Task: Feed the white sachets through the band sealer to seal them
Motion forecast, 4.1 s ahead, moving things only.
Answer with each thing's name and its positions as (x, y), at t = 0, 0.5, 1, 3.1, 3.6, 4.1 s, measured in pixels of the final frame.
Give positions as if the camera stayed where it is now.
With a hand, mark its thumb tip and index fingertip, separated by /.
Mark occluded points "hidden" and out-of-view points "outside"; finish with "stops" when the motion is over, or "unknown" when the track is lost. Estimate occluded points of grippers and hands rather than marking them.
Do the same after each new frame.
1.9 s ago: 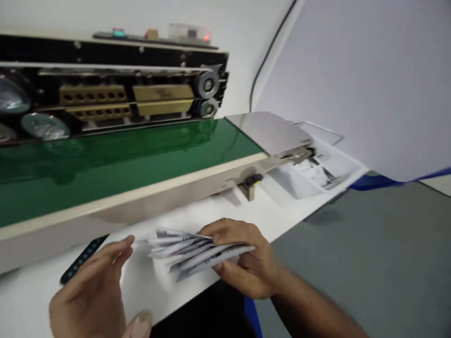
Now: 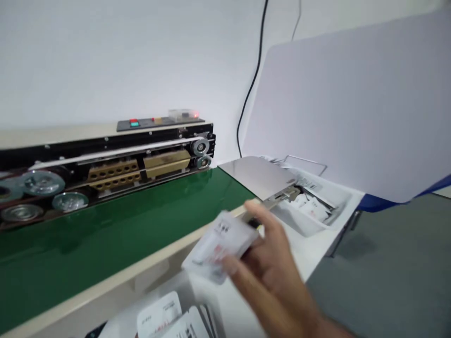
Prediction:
white sachet: (218, 247) (230, 154) (201, 166) stops
white sachet: hidden hidden outside outside (233, 156) (204, 160)
right hand: (229, 256)/(244, 204) (230, 147)/(231, 149) (206, 171)/(208, 160) (196, 324)/(194, 326) (235, 152)/(241, 144) (208, 155)/(212, 150)

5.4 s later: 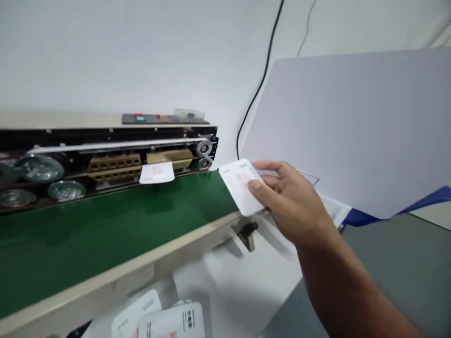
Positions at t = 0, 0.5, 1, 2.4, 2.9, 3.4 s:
white sachet: (243, 186) (227, 160) (200, 167) stops
white sachet: hidden hidden hidden hidden (226, 161) outside
right hand: (248, 177)/(253, 169) (229, 152)/(229, 154) (209, 168)/(216, 149) unknown

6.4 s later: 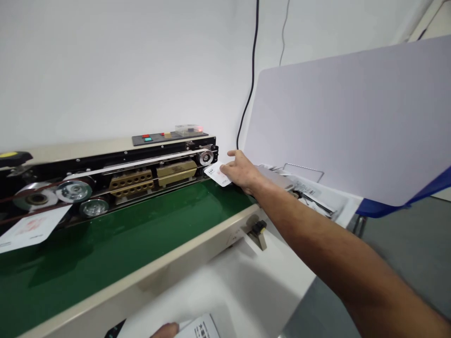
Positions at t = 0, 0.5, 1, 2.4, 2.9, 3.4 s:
white sachet: (218, 174) (208, 182) (191, 197) stops
white sachet: hidden hidden outside (228, 171) (210, 175) (192, 185)

